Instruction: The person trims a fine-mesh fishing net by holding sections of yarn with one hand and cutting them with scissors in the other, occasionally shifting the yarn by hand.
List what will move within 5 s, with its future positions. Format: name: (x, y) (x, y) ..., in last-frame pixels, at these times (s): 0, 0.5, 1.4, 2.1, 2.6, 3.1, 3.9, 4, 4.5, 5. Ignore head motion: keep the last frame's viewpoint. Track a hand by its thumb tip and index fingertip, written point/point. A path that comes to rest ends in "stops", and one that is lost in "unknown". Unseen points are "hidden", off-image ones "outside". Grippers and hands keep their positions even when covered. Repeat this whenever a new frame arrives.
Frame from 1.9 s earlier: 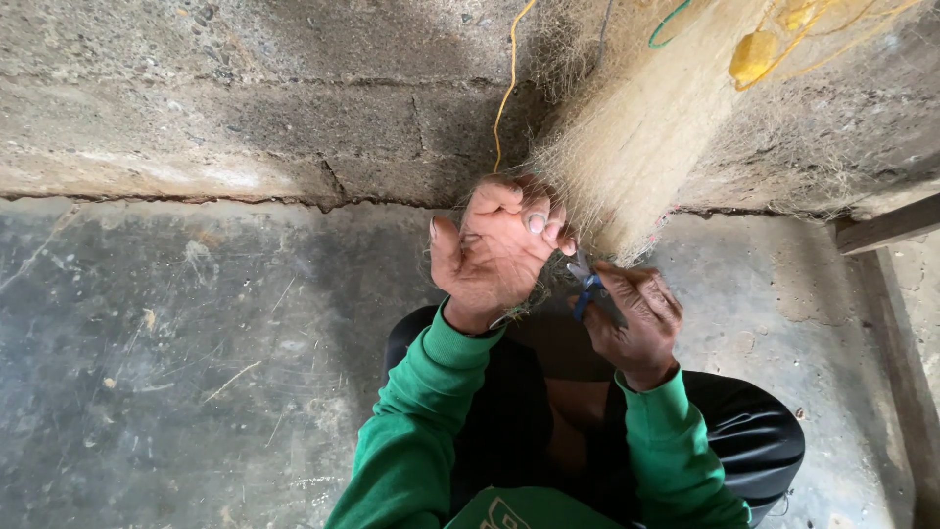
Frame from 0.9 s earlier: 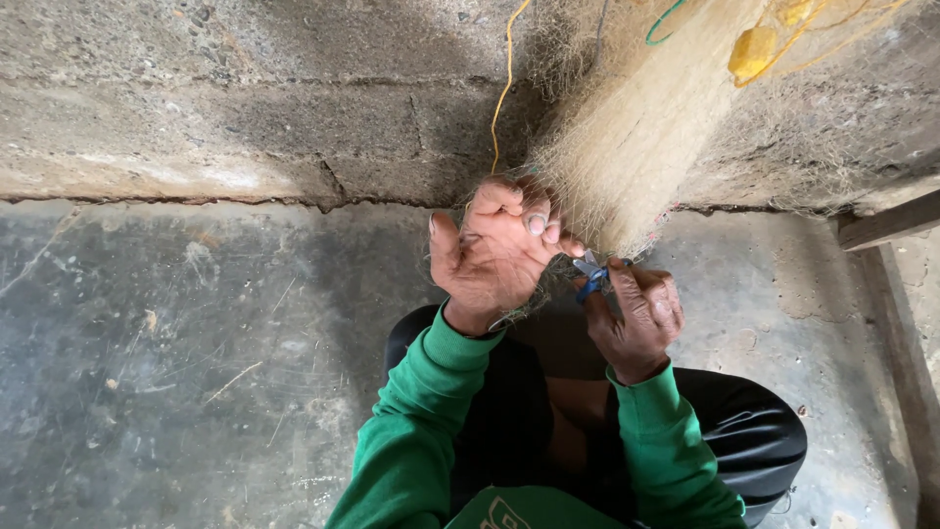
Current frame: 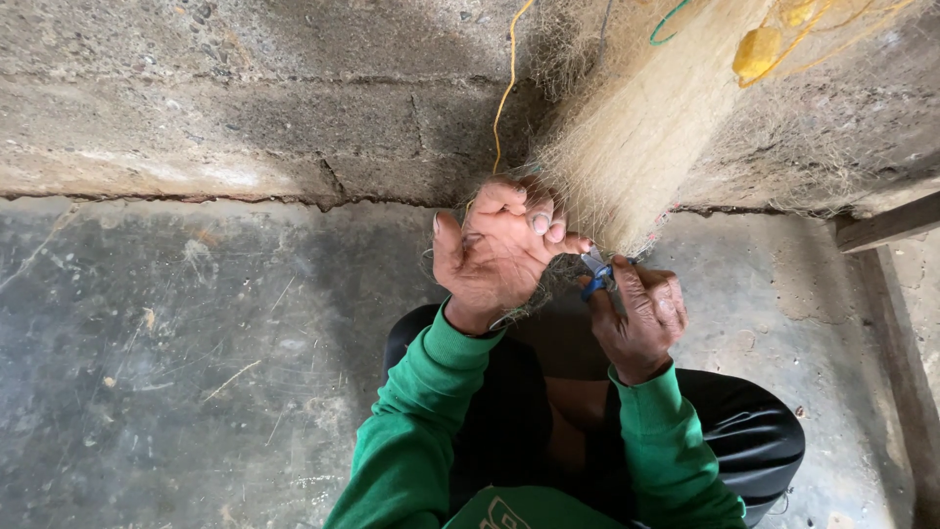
blue-handled scissors: (598, 275) (618, 285) (610, 266) (625, 247) (721, 261) (729, 258) (791, 278) (797, 279) (795, 272) (770, 258)
fine-mesh fishing net with yellow floats: (646, 125) (644, 127) (658, 123) (675, 113) (663, 124) (668, 124) stops
left hand: (432, 222)/(516, 200) (427, 212)/(514, 192) (497, 215)/(514, 178) (551, 218)/(535, 177) (530, 204)/(510, 164) (530, 201)/(512, 150) (585, 208)/(562, 184) (581, 203)/(556, 184) (583, 226)/(565, 203) (541, 215)/(522, 178)
right hand: (592, 274)/(614, 260) (604, 283)/(624, 264) (579, 292)/(601, 261) (605, 306)/(601, 246) (685, 323)/(696, 257) (696, 318)/(700, 253) (755, 338)/(751, 277) (758, 339)/(754, 277) (755, 326)/(752, 270) (737, 319)/(733, 260)

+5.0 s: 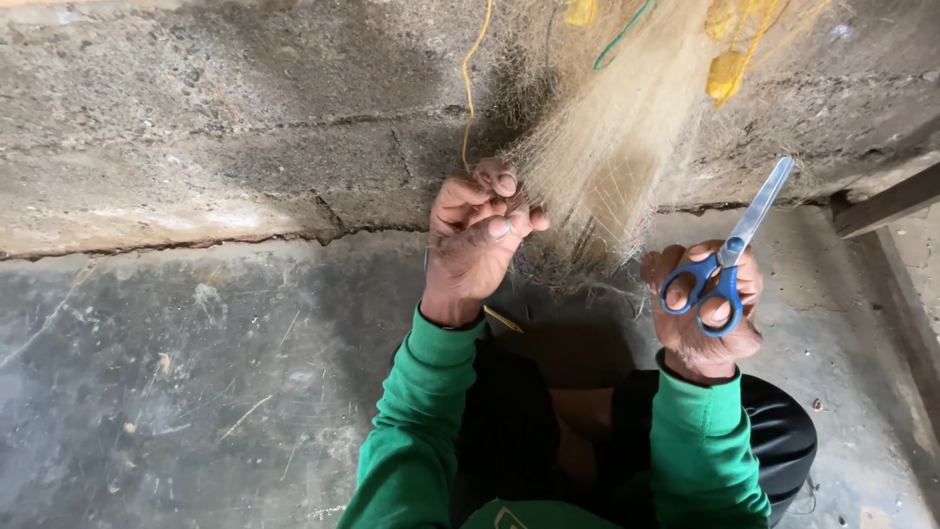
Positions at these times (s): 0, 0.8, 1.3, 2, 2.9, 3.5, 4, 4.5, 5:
blue-handled scissors: (730, 251) (697, 244) (712, 262) (576, 336) (571, 312) (569, 321) (562, 312) (558, 307) (579, 330)
fine-mesh fishing net with yellow floats: (617, 135) (614, 136) (607, 142) (600, 142) (584, 134) (584, 133) (581, 136) stops
left hand: (505, 231)/(482, 199) (498, 233)/(469, 190) (469, 232)/(472, 201) (414, 247)/(473, 206) (412, 260)/(476, 208) (409, 260)/(475, 207) (406, 256)/(475, 208) (399, 259)/(470, 206) (395, 242)/(461, 200)
right hand: (706, 312)/(697, 256) (676, 303)/(675, 251) (690, 318)/(691, 272) (594, 382)/(558, 335) (579, 352)/(561, 317) (574, 364)/(556, 323) (559, 356)/(545, 314) (548, 345)/(542, 307) (577, 378)/(557, 323)

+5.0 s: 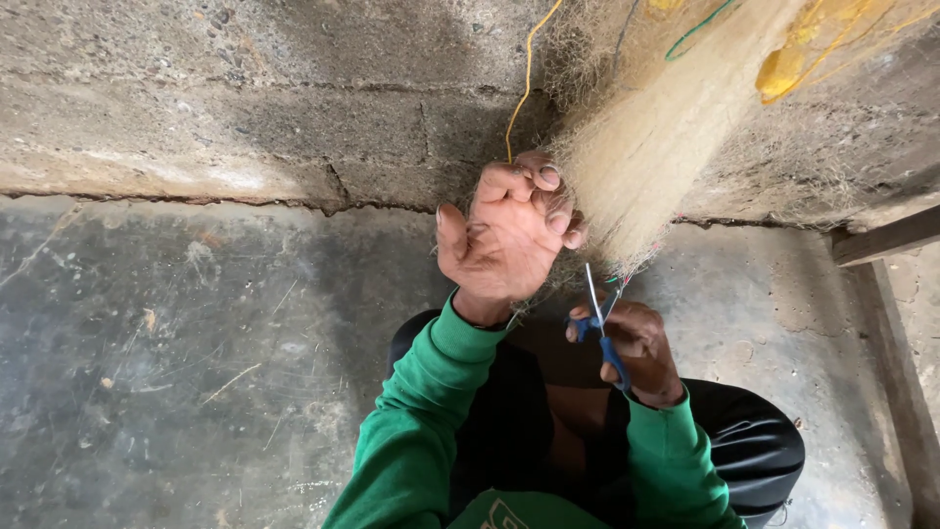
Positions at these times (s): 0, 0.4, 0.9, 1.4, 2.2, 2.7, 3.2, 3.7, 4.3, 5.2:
blue-handled scissors: (604, 329) (655, 262) (841, 342) (933, 349) (879, 325) (902, 320) (891, 335) (896, 332) (861, 322) (901, 349)
fine-mesh fishing net with yellow floats: (658, 129) (666, 127) (668, 138) (736, 176) (717, 127) (740, 128) (733, 140) (724, 148) stops
left hand: (440, 217)/(521, 180) (478, 212)/(520, 165) (609, 253)/(599, 218) (640, 271)/(627, 242) (595, 248)/(583, 221) (649, 283)/(628, 240) (632, 288)/(620, 259) (643, 283)/(635, 249) (624, 293)/(623, 263) (534, 279)/(543, 261)
right hand: (599, 378)/(580, 320) (642, 323)/(639, 245) (836, 421)/(799, 316) (935, 424)/(881, 331) (888, 406)/(830, 309) (917, 399)/(853, 307) (919, 417)/(841, 325) (925, 414)/(843, 324) (887, 396)/(817, 314) (934, 429)/(848, 342)

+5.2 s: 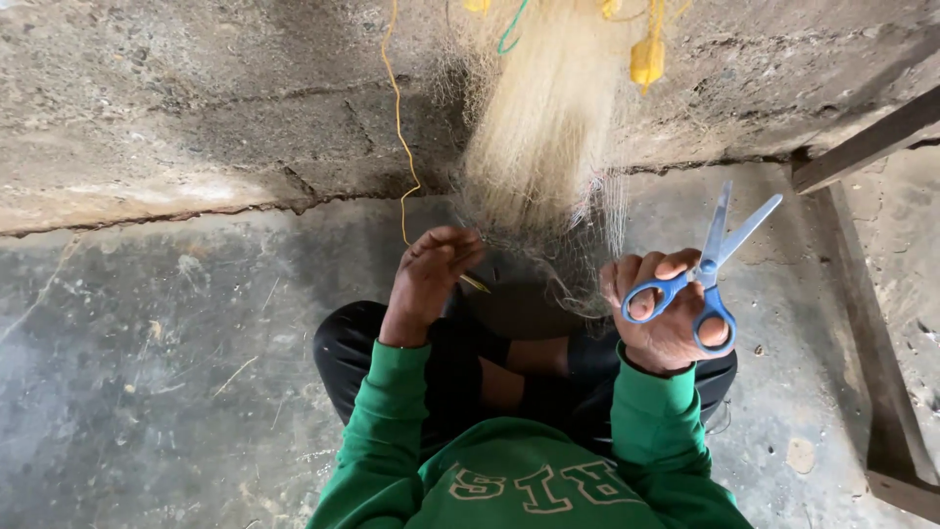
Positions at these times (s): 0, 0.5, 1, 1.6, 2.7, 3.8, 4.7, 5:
blue-handled scissors: (703, 273) (682, 287) (701, 268) (683, 260) (687, 249) (698, 244) (687, 241) (687, 240)
left hand: (449, 251)/(453, 234) (542, 198)/(574, 256) (506, 226)/(519, 240) (486, 212)/(502, 221) (511, 262)/(493, 243) (518, 239)/(493, 226) (505, 229)/(494, 226) (502, 236)/(490, 234)
right hand: (725, 335)/(669, 273) (709, 348)/(647, 288) (727, 325)/(670, 272) (714, 318)/(652, 260) (713, 300)/(657, 251) (721, 296)/(667, 246) (716, 295)/(656, 243) (714, 293)/(651, 244)

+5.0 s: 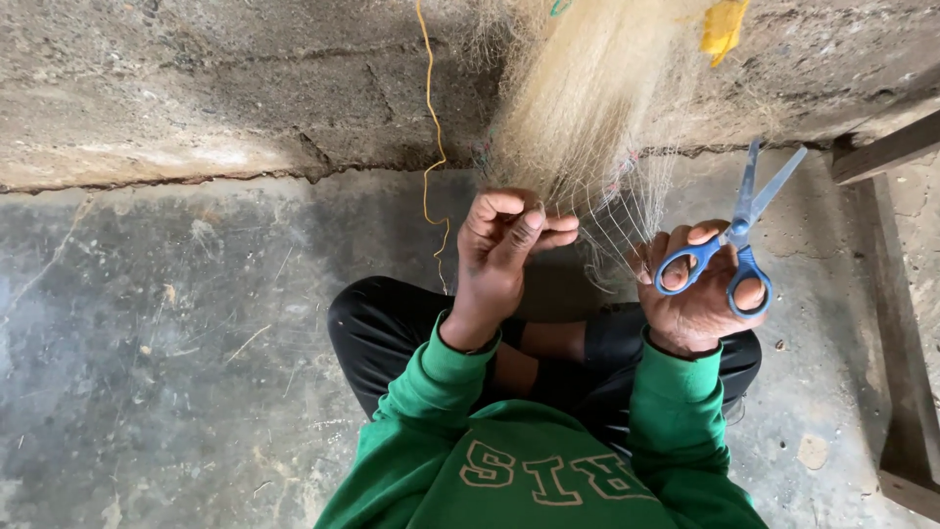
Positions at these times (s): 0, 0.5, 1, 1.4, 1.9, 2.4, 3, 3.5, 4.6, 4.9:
fine-mesh fishing net with yellow floats: (580, 106) (582, 107) (579, 108) (581, 115) (581, 117) (583, 117) (580, 126) (593, 130) stops
left hand: (534, 218)/(521, 216) (540, 223)/(524, 223) (574, 251)/(551, 213) (562, 246)/(541, 225) (557, 245)/(531, 234) (556, 239)/(529, 235) (555, 250)/(536, 252) (600, 265)/(576, 236) (553, 249)/(533, 244) (558, 251)/(542, 247)
right hand: (762, 292)/(696, 234) (761, 289)/(699, 233) (753, 285)/(690, 232) (758, 284)/(693, 229) (758, 283)/(695, 230) (763, 284)/(701, 229) (763, 270)/(700, 228) (769, 284)/(708, 239) (767, 276)/(703, 235) (762, 268)/(700, 227)

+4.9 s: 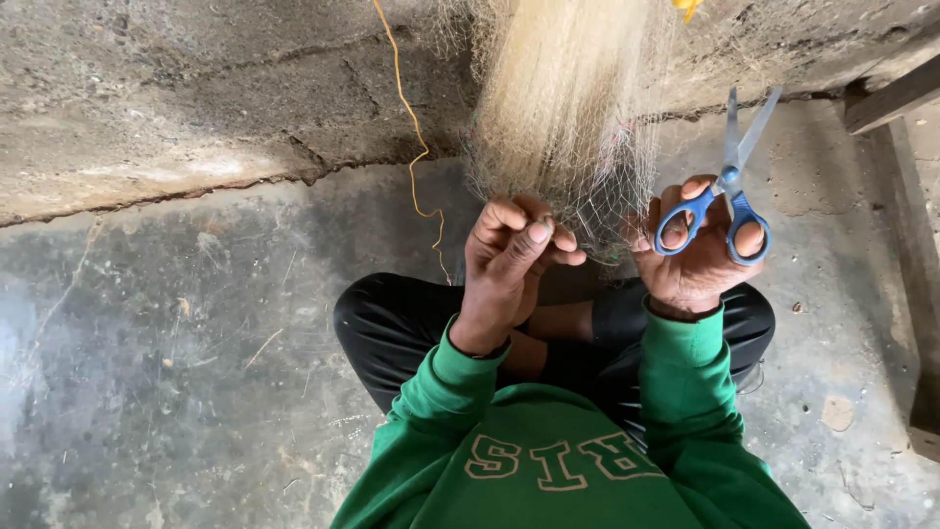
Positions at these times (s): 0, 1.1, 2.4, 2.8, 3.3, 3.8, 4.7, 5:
blue-handled scissors: (727, 182) (620, 338) (611, 286) (611, 287) (616, 316) (612, 321) (582, 295) (583, 292)
fine-mesh fishing net with yellow floats: (566, 100) (557, 112) (589, 98) stops
left hand: (540, 231)/(524, 228) (565, 244)/(553, 238) (582, 240)/(563, 242) (580, 239)/(561, 242) (571, 236)/(557, 223) (584, 233)/(564, 223) (574, 229)/(552, 236) (572, 232)/(555, 239)
right hand: (753, 229)/(686, 192) (613, 388)/(601, 331) (609, 318)/(611, 279) (607, 317)/(611, 279) (611, 354)/(605, 305) (602, 360)/(599, 306) (567, 328)/(580, 292) (570, 321)/(583, 286)

